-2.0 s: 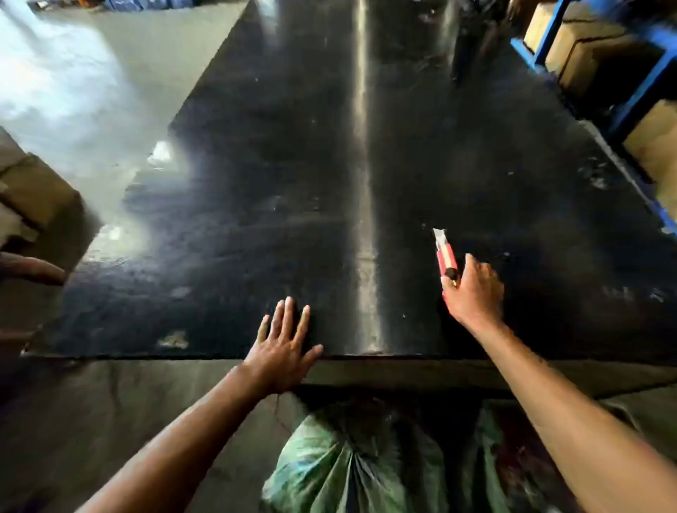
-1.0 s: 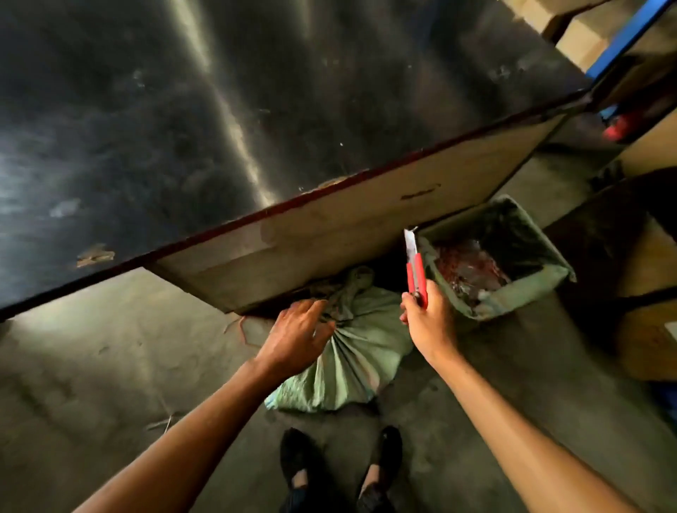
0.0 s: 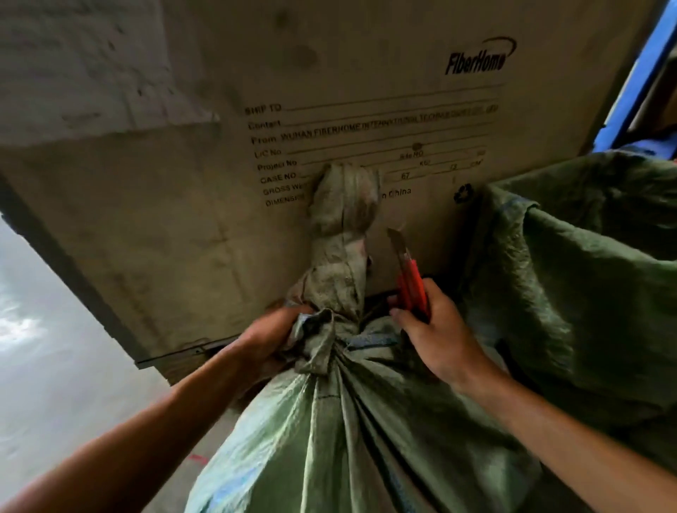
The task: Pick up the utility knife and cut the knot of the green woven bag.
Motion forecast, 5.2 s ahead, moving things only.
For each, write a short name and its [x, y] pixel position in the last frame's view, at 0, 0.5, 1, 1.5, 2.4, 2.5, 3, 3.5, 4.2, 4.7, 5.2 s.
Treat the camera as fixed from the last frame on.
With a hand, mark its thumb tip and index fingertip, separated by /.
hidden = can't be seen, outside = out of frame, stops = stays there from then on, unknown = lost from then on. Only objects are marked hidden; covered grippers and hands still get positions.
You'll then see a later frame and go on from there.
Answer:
red utility knife: [411, 283] [371, 289] [374, 332] [376, 349] [388, 344] [387, 343] [382, 346] [391, 293] [373, 252] [354, 275] [343, 276]
green woven bag: [344, 402] [334, 424] [320, 429] [318, 436] [331, 430] [332, 427] [339, 428] [344, 427] [332, 388] [328, 385] [324, 394]
left hand: [317, 320]/[323, 337] [311, 302]/[313, 303] [268, 277]/[278, 287] [266, 281]/[286, 286] [274, 293]/[290, 294] [273, 296]/[289, 297] [278, 299]/[286, 304] [300, 307]/[306, 314] [312, 252]/[316, 245] [264, 243]/[294, 249] [268, 239]/[288, 243]
right hand: [391, 305]/[391, 295] [345, 294]/[347, 298] [357, 336]/[362, 329] [370, 360]/[372, 343] [389, 361]/[394, 341] [390, 362]/[394, 340] [384, 360]/[388, 339] [380, 307]/[393, 300] [325, 260]/[335, 259] [341, 285]/[335, 298] [332, 282]/[332, 303]

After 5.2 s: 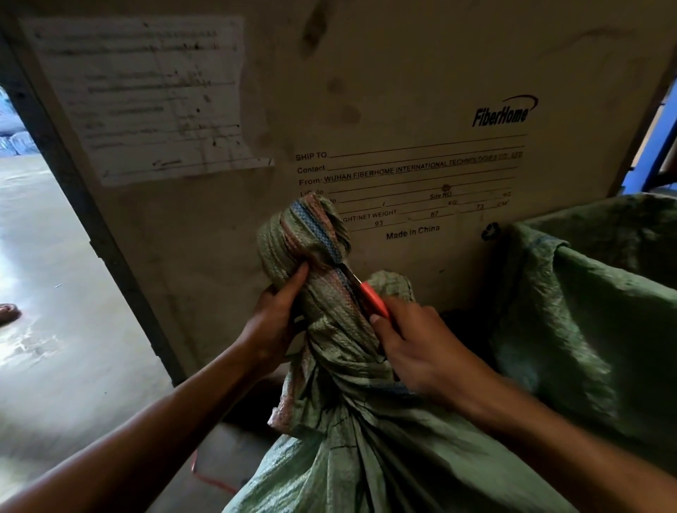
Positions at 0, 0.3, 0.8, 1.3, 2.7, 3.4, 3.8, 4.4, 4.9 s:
red utility knife: [377, 303] [378, 321] [394, 336] [402, 279] [439, 263] [377, 315] [380, 338] [402, 322] [444, 268]
green woven bag: [354, 418] [358, 422] [361, 423] [367, 414] [366, 412] [355, 426] [357, 433] [360, 415] [378, 410]
left hand: [308, 266]/[322, 271] [308, 263]/[317, 270] [296, 260]/[308, 271] [349, 285]/[349, 279] [348, 254]/[333, 246] [336, 251]/[307, 248] [336, 258]/[304, 247] [310, 244]/[310, 249] [364, 254]/[370, 262]
right hand: [367, 307]/[367, 327] [375, 329]/[373, 343] [384, 344]/[385, 367] [369, 294]/[377, 291] [419, 259]/[407, 278] [367, 321]/[374, 345] [371, 345]/[383, 365] [390, 328]/[397, 355] [398, 268]/[393, 267]

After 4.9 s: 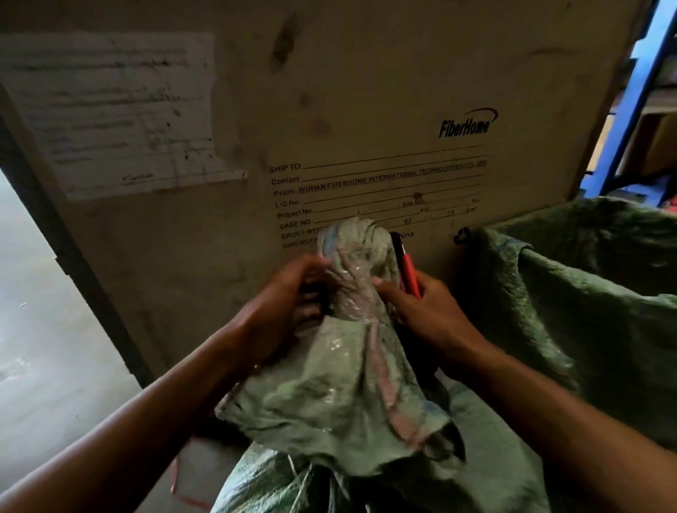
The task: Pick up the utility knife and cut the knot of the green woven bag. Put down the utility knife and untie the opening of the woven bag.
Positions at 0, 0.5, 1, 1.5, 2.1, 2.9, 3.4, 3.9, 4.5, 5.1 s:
red utility knife: [410, 277] [425, 277] [415, 287] [384, 321] [381, 346] outside outside outside hidden hidden
green woven bag: [354, 418] [380, 417] [374, 419] [357, 426] [364, 434] [439, 503] [449, 510] [394, 456] [387, 419] [398, 395]
left hand: [338, 265]/[345, 272] [342, 278]/[322, 253] [352, 291]/[335, 271] [313, 289]/[279, 263] [325, 292]/[294, 265] [456, 327]/[420, 295] [472, 353]/[441, 313] [406, 347]/[389, 291] [388, 302]/[376, 270] [377, 339]/[374, 319]
right hand: [370, 277]/[367, 276] [389, 284]/[386, 265] [377, 306]/[385, 283] [376, 328]/[377, 349] [377, 353]/[387, 369] [572, 492]/[588, 510] outside [430, 325]/[419, 329] [384, 324]/[386, 296] [496, 248]/[469, 222]

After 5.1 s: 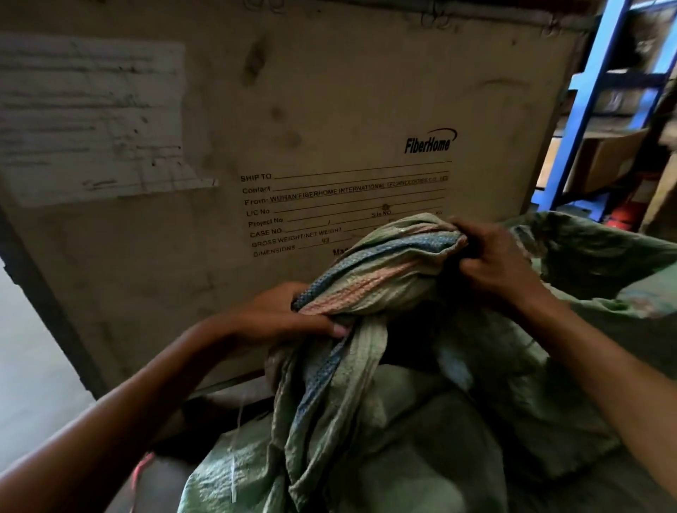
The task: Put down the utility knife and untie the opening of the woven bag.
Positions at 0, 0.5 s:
green woven bag: [365, 397] [352, 404]
left hand: [344, 343]/[343, 324] [323, 253]/[323, 255]
right hand: [455, 255]/[431, 231] [377, 268]/[366, 256]

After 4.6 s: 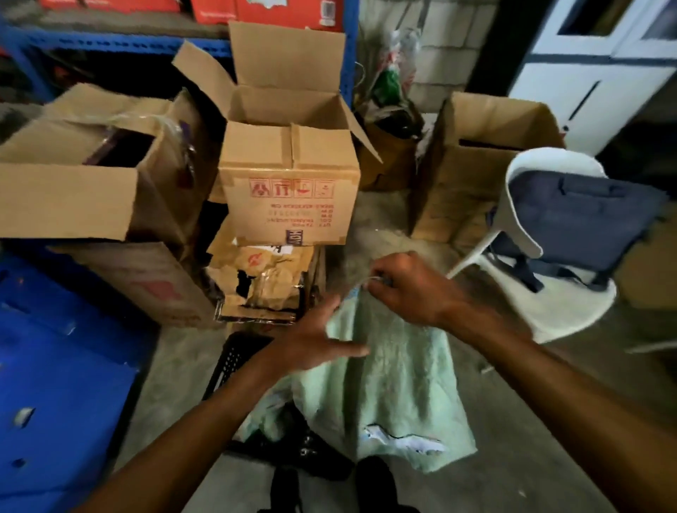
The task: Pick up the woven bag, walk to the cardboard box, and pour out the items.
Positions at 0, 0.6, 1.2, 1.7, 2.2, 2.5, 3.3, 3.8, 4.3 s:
green woven bag: [376, 386] [302, 386] [303, 364] [290, 361] [258, 339] [257, 344] [272, 310] [308, 313] [208, 168]
left hand: [368, 339]/[358, 290] [316, 322]/[316, 295] [282, 336]/[272, 282] [263, 311]/[271, 294] [191, 302]/[192, 282] [177, 300]/[180, 277] [114, 204]/[129, 198] [64, 128]/[108, 156] unknown
right hand: [365, 278]/[370, 285] [317, 288]/[307, 273] [307, 294]/[302, 295] [354, 303]/[356, 312] [291, 225]/[294, 229] [269, 206]/[269, 214] [268, 94]/[271, 118] outside/[269, 38] unknown

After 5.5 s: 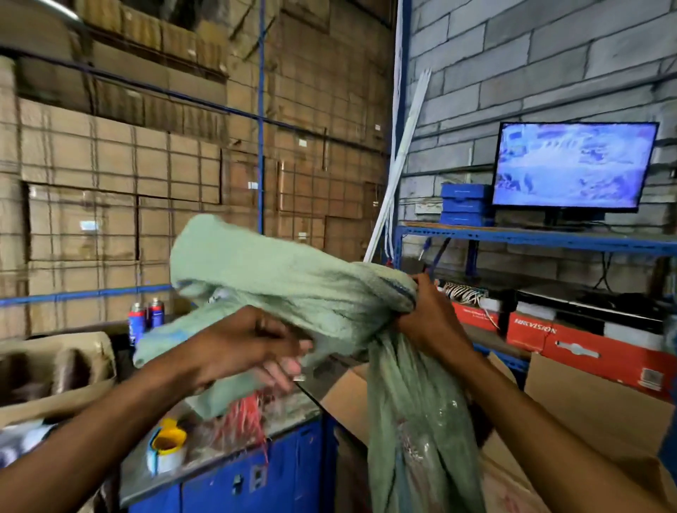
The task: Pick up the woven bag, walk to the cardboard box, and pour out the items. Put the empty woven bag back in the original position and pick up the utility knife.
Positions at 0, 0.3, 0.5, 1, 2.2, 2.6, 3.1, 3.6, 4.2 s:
green woven bag: [354, 317] [318, 394] [288, 402] outside hidden hidden hidden hidden hidden
left hand: [322, 342]/[310, 351] [302, 330]/[289, 297] [252, 304]/[244, 283] [45, 411]/[59, 392] unknown
right hand: [395, 314]/[402, 285] [298, 319]/[307, 249] [306, 345]/[309, 300] outside/[237, 380] unknown

